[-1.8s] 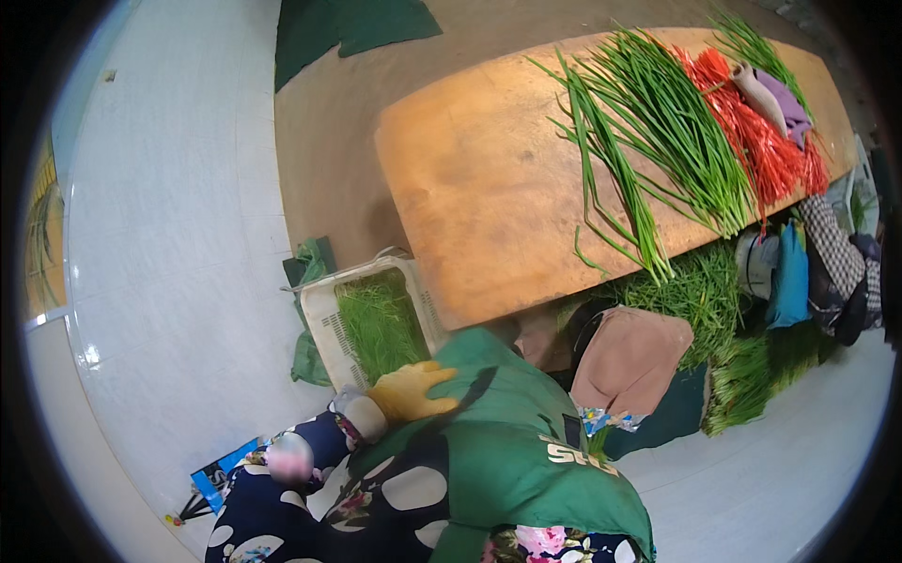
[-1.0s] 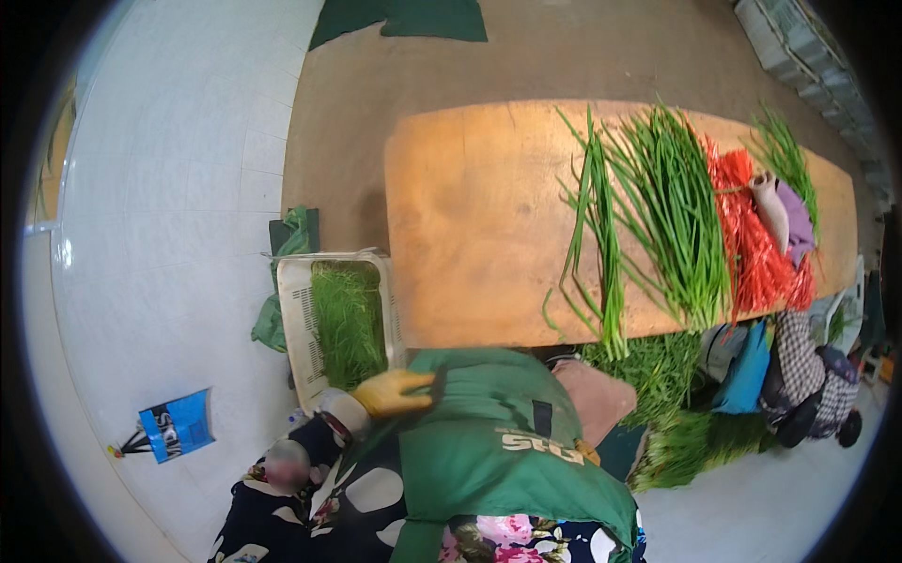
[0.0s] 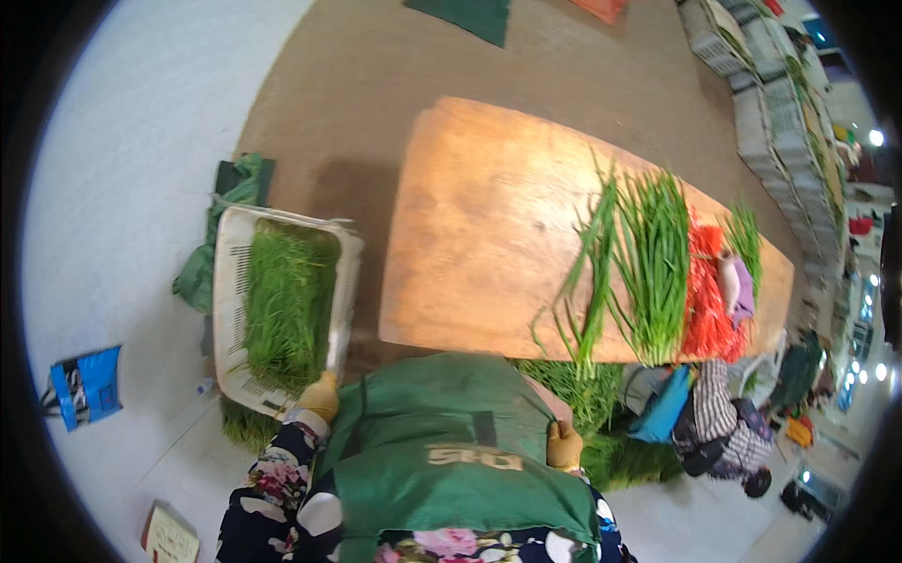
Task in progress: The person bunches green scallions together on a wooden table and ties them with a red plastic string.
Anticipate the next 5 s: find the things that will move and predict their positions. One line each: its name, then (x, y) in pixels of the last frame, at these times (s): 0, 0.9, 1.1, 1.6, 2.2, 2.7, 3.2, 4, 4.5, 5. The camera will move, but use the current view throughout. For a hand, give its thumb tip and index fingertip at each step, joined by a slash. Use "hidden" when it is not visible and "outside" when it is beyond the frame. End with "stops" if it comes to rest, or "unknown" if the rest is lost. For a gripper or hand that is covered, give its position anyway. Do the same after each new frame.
bunch of green scallions: (598, 270) (594, 264) (603, 267) (611, 274) (619, 260) (607, 271) (563, 298) (447, 270) (469, 275) (536, 305)
left hand: (332, 389)/(330, 389) (483, 345)/(488, 334) (485, 342)/(492, 330) (459, 339)/(464, 325) (331, 364)/(315, 353) (340, 362)/(337, 361) (462, 398)/(467, 366) (461, 329)/(476, 332) (493, 328)/(505, 332) (555, 350)/(570, 344)
right hand: (545, 427)/(546, 428) (574, 373)/(595, 362) (593, 371)/(601, 369) (605, 355)/(605, 342) (614, 339)/(615, 324) (596, 346)/(590, 343) (554, 386)/(539, 381) (542, 357)/(547, 351) (637, 342)/(642, 344) (574, 394)/(578, 388)

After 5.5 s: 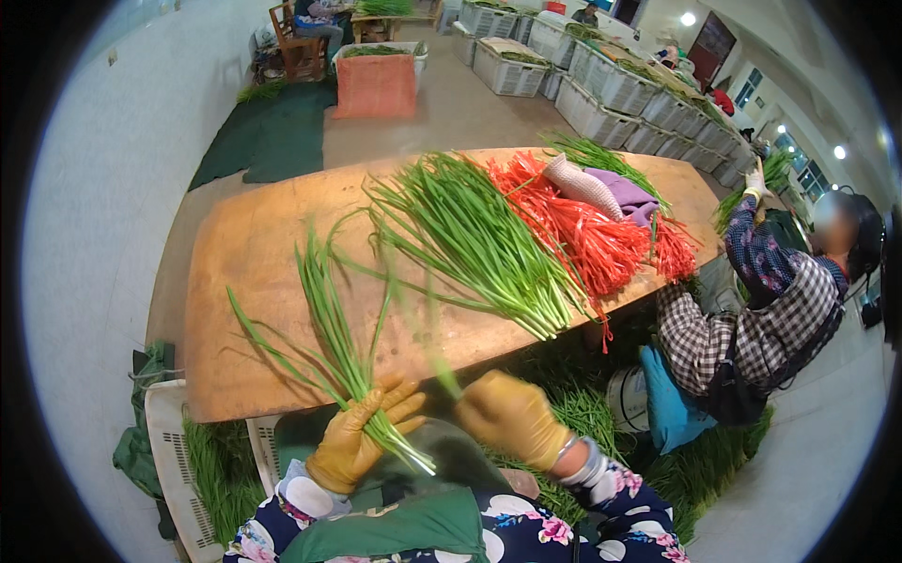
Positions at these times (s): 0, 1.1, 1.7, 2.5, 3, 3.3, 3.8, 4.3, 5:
bunch of green scallions: (345, 352) (381, 334) (320, 350) (349, 356) (346, 364) (352, 374) (338, 359) (302, 346) (337, 365)
left hand: (370, 392)/(396, 381) (413, 387)/(424, 378) (347, 388)/(362, 376) (381, 399)/(392, 389) (380, 398)/(394, 389) (386, 426)/(412, 417) (393, 417)/(408, 408) (352, 391)/(371, 378) (374, 405)/(400, 387)
right hand: (467, 406)/(476, 402) (440, 423)/(448, 411) (545, 453)/(557, 453) (414, 435)/(419, 425) (551, 450)/(551, 442) (523, 392)/(513, 391) (465, 427)/(465, 429) (511, 436)/(515, 440) (416, 459)/(415, 452)

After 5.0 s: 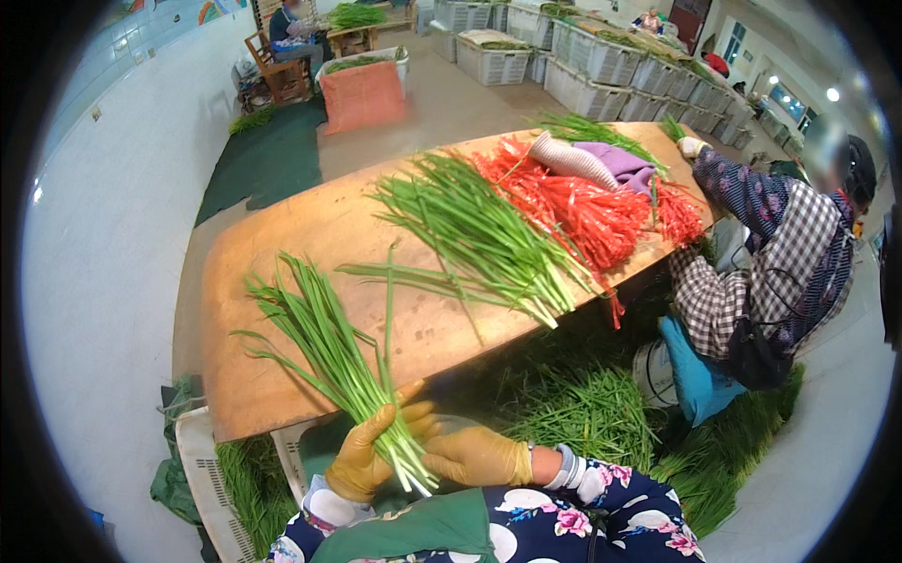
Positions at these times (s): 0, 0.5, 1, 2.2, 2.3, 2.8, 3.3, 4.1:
bunch of green scallions: (342, 369) (276, 349) (328, 366) (284, 355) (284, 357) (336, 351) (288, 354) (347, 359)
left hand: (381, 404)/(409, 385) (298, 356)/(330, 333) (382, 413)/(402, 398) (315, 379)/(334, 370) (317, 382)/(335, 375) (382, 389)/(395, 380) (318, 381)/(334, 371) (397, 405)/(408, 400)
right hand: (429, 455)/(429, 449) (525, 309)/(543, 312) (444, 433)/(450, 435) (506, 302)/(510, 313) (498, 311)/(500, 324) (436, 435)/(448, 432) (493, 292)/(501, 300) (428, 417)/(431, 430)

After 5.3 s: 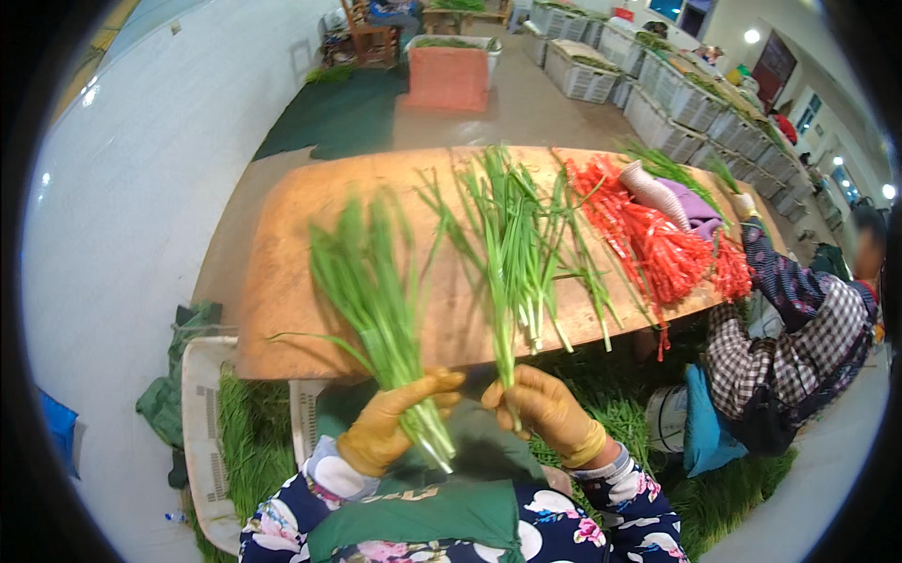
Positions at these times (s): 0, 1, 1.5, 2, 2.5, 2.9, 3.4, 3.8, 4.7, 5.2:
bunch of green scallions: (383, 324) (403, 332) (408, 337) (306, 278) (348, 323) (403, 323) (401, 329) (373, 331) (390, 318) (370, 329)
left hand: (426, 378)/(438, 372) (453, 387)/(456, 382) (440, 397)/(457, 376) (347, 349)/(363, 337) (407, 376)/(417, 366) (441, 381)/(456, 372) (447, 387)/(457, 378) (406, 375)/(426, 351) (440, 380)/(452, 378) (385, 385)/(408, 377)
right hand: (509, 390)/(494, 399) (562, 441)/(577, 439) (458, 422)/(465, 421) (525, 317)/(545, 327) (500, 393)/(511, 388) (477, 422)/(493, 421) (464, 405)/(466, 399) (563, 417)/(566, 421) (499, 416)/(504, 423) (481, 368)/(494, 365)

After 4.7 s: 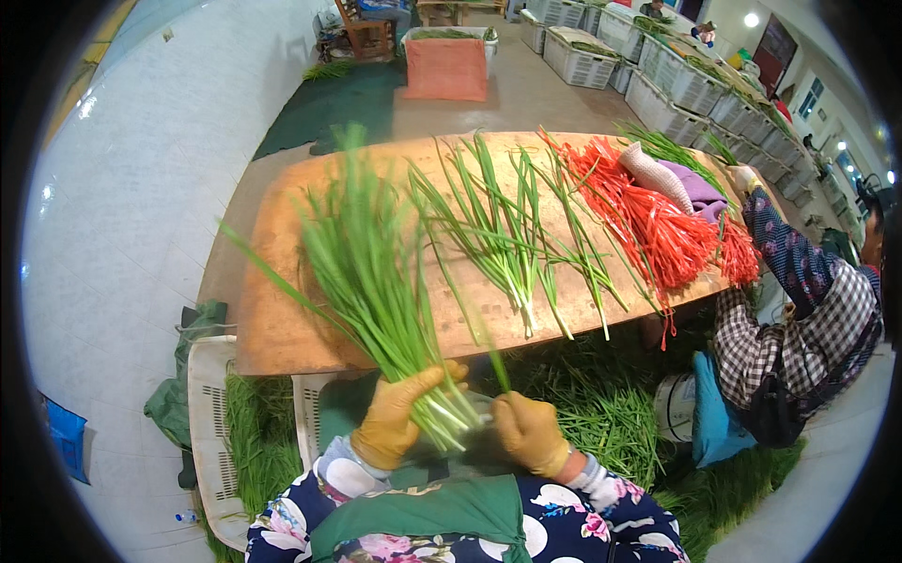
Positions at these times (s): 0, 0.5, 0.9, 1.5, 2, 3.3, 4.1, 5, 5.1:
bunch of green scallions: (383, 310) (364, 322) (263, 298) (346, 296) (371, 313) (375, 310) (411, 318) (325, 300) (315, 296)
left hand: (436, 372)/(448, 370) (379, 378)/(404, 370) (291, 342)/(316, 304) (391, 353)/(401, 343) (393, 362)/(417, 320) (430, 371)/(439, 364) (448, 376)/(463, 361) (322, 351)/(361, 295) (302, 349)/(343, 286)
right hand: (499, 409)/(504, 416) (477, 359)/(491, 356) (545, 418)/(551, 416) (522, 307)/(531, 312) (502, 377)/(515, 375) (529, 418)/(540, 420) (492, 405)/(490, 410) (595, 347)/(611, 355) (602, 330)/(618, 337)

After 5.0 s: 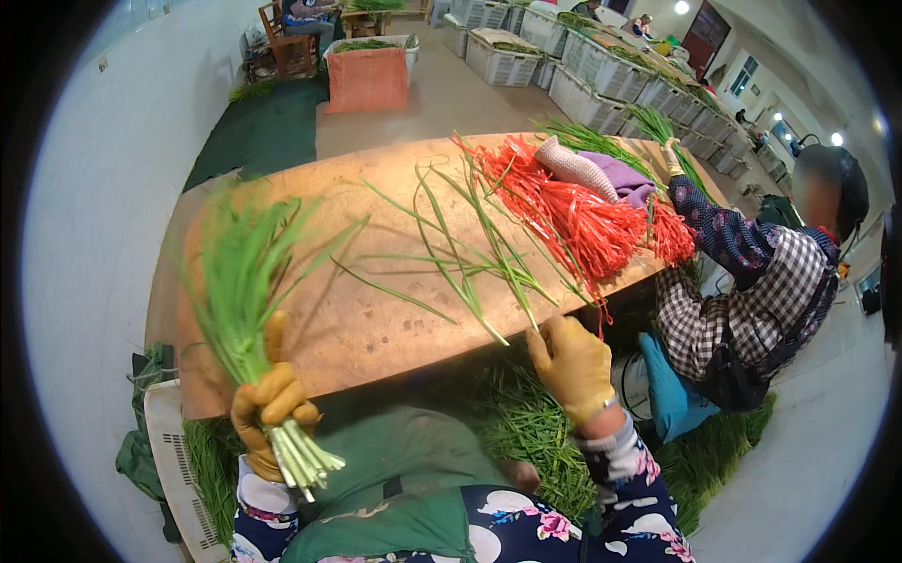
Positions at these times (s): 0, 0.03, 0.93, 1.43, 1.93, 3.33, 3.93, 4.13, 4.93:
bunch of green scallions: (247, 338) (237, 335) (313, 332) (280, 330) (327, 341) (146, 394) (226, 334) (244, 321) (136, 368)
red plastic string: hidden hidden hidden hidden hidden hidden (559, 255) (559, 255) (341, 294)
left hand: (251, 389)/(282, 328) (232, 390)/(263, 321) (358, 389)/(373, 377) (266, 370)/(315, 317) (380, 398)/(391, 380) (172, 439)/(176, 392) (234, 374)/(248, 360) (255, 369)/(276, 337) (146, 397)/(158, 389)
right hand: (528, 348)/(546, 353) (533, 329)/(551, 335) (473, 360)/(482, 366) (528, 303)/(542, 297) (420, 398)/(427, 395) (308, 358)/(302, 344) (610, 341)/(613, 342) (592, 337)/(598, 345) (268, 341)/(258, 366)

